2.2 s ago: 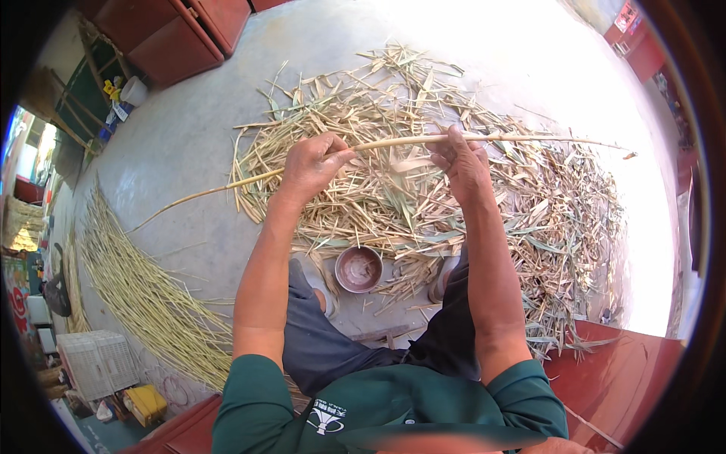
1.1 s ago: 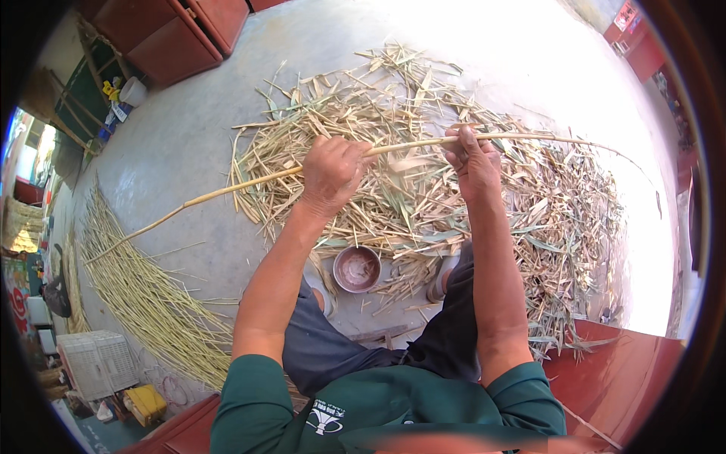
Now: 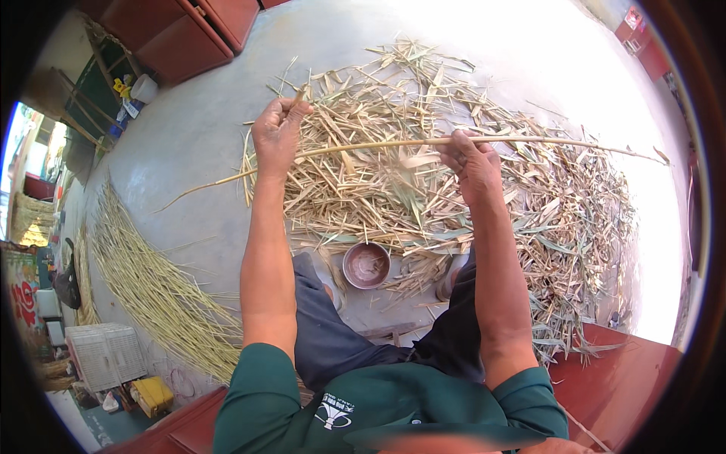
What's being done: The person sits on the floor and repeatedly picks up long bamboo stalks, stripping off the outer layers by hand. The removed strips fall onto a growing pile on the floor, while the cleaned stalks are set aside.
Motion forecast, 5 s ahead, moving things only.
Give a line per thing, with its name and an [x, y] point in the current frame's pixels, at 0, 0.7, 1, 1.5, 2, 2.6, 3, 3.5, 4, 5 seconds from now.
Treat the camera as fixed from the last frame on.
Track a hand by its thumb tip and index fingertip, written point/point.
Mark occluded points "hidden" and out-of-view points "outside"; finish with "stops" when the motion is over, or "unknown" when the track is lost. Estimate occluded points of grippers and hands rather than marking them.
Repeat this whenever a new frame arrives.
long bamboo stalk: [391, 143] [398, 142] [405, 138] [408, 146] [406, 141] [413, 137] [414, 139] [407, 133] [406, 149] [403, 149]
left hand: [307, 104]/[306, 107] [367, 155]/[356, 149] [356, 152]/[349, 145] [362, 139]/[358, 141] [395, 152]/[390, 135] [388, 149]/[385, 138] [334, 111]/[317, 105] [348, 141]/[341, 134] [384, 164]/[376, 162] [367, 156]/[365, 155]
right hand: [460, 132]/[456, 132] [448, 132]/[445, 133] [478, 122]/[474, 126] [456, 132]/[451, 129] [425, 143]/[421, 136] [454, 133]/[449, 132] [462, 134]/[458, 135] [484, 128]/[475, 132] [471, 132]/[461, 135] [457, 137]/[447, 136]

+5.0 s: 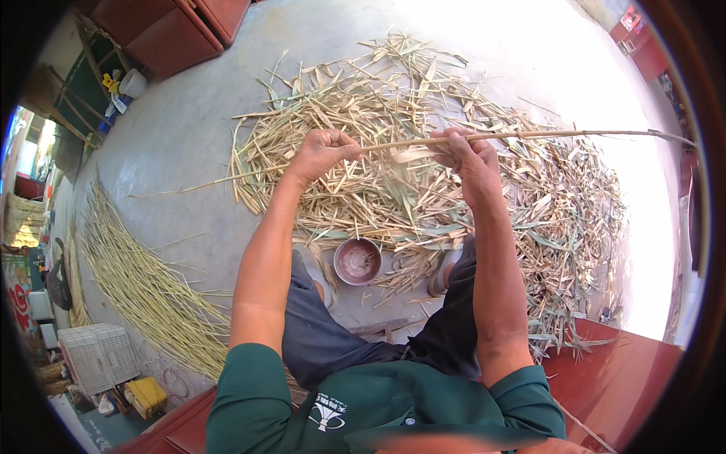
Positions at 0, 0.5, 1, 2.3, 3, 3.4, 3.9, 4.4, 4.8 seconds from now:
long bamboo stalk: [397, 144] [410, 144] [383, 147] [376, 135] [394, 132] [390, 137] [380, 137] [379, 131] [373, 131]
left hand: [360, 151]/[358, 150] [313, 117]/[309, 119] [334, 159]/[329, 162] [340, 147]/[330, 136] [359, 141]/[351, 137] [382, 148]/[375, 137] [336, 131]/[323, 117] [339, 140]/[333, 138] [319, 141]/[305, 139]
right hand: [453, 133]/[443, 132] [452, 138]/[442, 134] [447, 127]/[439, 134] [439, 120]/[432, 130] [449, 122]/[441, 128] [432, 129]/[422, 129] [442, 125]/[435, 123] [432, 128]/[424, 123] [432, 130]/[423, 124]

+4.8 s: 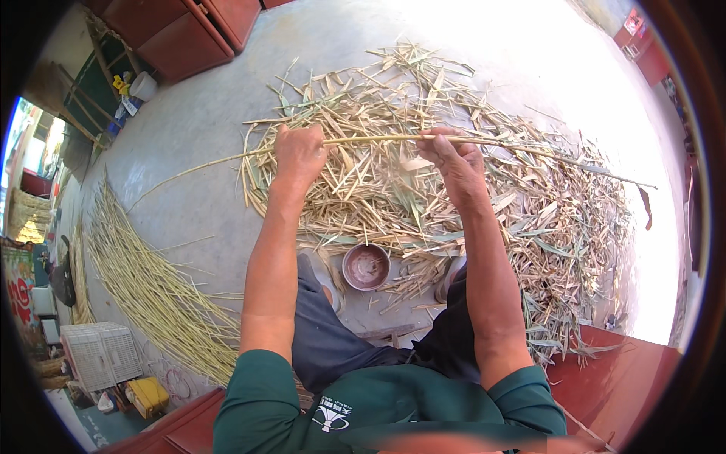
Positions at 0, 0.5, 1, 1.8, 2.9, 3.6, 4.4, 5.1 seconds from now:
long bamboo stalk: [383, 137] [375, 133] [395, 126] [402, 150] [400, 152] [400, 146] [403, 157] [382, 161]
long bamboo leaf: hidden hidden hidden hidden hidden hidden [631, 173] [587, 124]
left hand: [331, 147]/[318, 145] [337, 143]/[333, 138] [360, 138]/[350, 131] [389, 161]/[383, 154] [399, 156]/[393, 156] [377, 156]/[371, 153] [385, 140]/[381, 139] [362, 166]/[355, 164]
right hand: [440, 137]/[431, 131] [441, 138]/[439, 130] [438, 144]/[436, 133] [455, 132]/[446, 129] [428, 140]/[421, 142] [422, 165]/[427, 147] [464, 141]/[466, 130] [454, 132]/[442, 136]

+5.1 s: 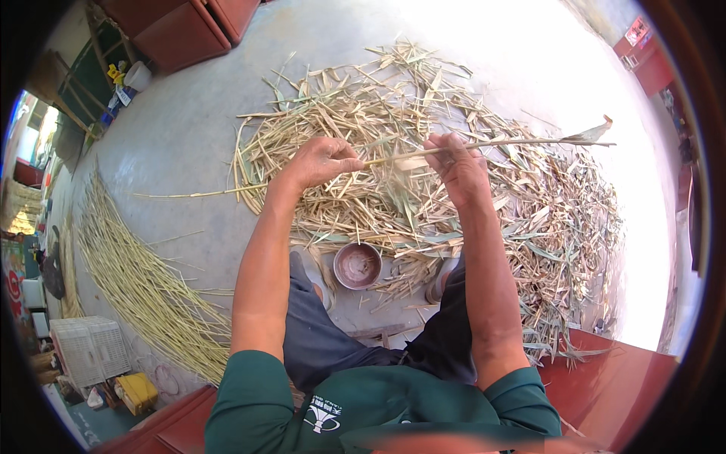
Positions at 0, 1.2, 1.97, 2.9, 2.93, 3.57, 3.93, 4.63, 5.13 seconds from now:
long bamboo stalk: [380, 161] [365, 146] [374, 164] [347, 149] [349, 148] [357, 152] [349, 165] [345, 169] [345, 163]
long bamboo leaf: [588, 134] [583, 140] [566, 126] hidden hidden [501, 141] [524, 122] [496, 106] [369, 79]
left hand: [359, 166]/[352, 163] [288, 167]/[279, 163] [333, 109]/[329, 111] [396, 158]/[394, 146] [397, 156]/[396, 146] [375, 152]/[362, 142] [365, 167]/[357, 165] [400, 165]/[396, 159] [371, 145]/[363, 136]
right hand: [454, 135]/[441, 138] [500, 128]/[489, 131] [449, 138]/[439, 141] [438, 139]/[428, 147] [438, 139]/[428, 147] [443, 135]/[433, 139] [449, 138]/[446, 136] [443, 142]/[434, 147] [441, 140]/[432, 145]

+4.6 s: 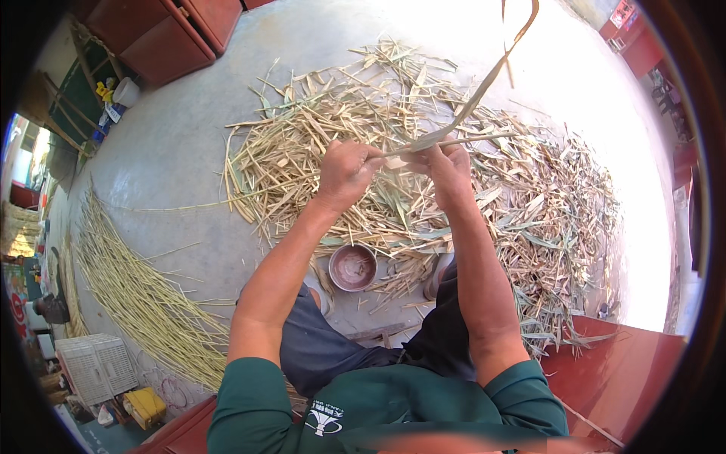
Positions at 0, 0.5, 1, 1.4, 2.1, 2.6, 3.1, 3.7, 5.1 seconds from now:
long bamboo stalk: [329, 171] [329, 165] [327, 164] [339, 151] [330, 170] [328, 185] [329, 189] [327, 186] [327, 169]
long bamboo leaf: [476, 96] [345, 81] [361, 110] stops
left hand: [384, 164]/[379, 158] [354, 146]/[345, 137] [390, 155]/[385, 159] [408, 155]/[403, 154] [409, 166]/[404, 167] [401, 164]/[395, 164] [412, 167]/[408, 159] [347, 131]/[333, 126] [396, 155]/[391, 153]
right hand: [425, 137]/[417, 143] [424, 136]/[415, 141] [451, 137]/[438, 142] [461, 143]/[448, 151] [458, 157]/[448, 157] [450, 167]/[445, 165] [454, 140]/[444, 144] [466, 130]/[456, 139] [452, 140]/[445, 140]

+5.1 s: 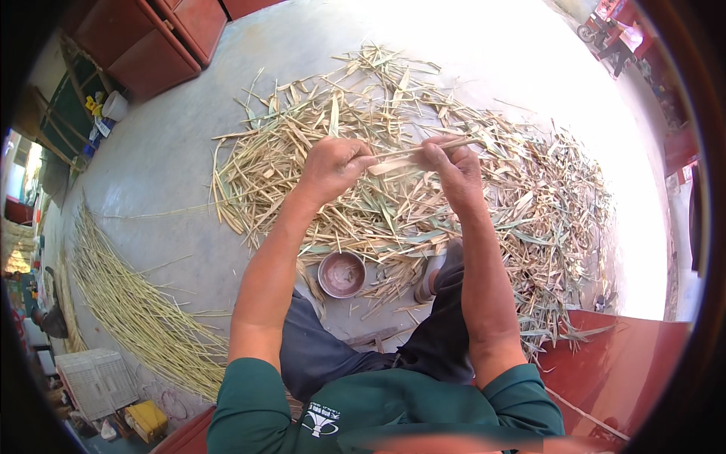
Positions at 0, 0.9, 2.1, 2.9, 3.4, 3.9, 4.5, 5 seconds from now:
long bamboo stalk: [306, 179] [304, 171] [297, 188] [289, 178] [294, 180] [298, 178] [287, 174] [272, 172]
left hand: [374, 161]/[369, 160] [359, 149]/[351, 149] [381, 167]/[376, 161] [377, 162]/[370, 160] [378, 159]/[368, 158] [376, 162]/[365, 160] [382, 159]/[371, 157] [357, 155]/[347, 156]
right hand: [429, 144]/[423, 144] [401, 178]/[407, 174] [427, 146]/[416, 156] [426, 144]/[417, 143] [429, 136]/[422, 148] [412, 146]/[403, 142] [429, 138]/[424, 145] [497, 130]/[484, 141]

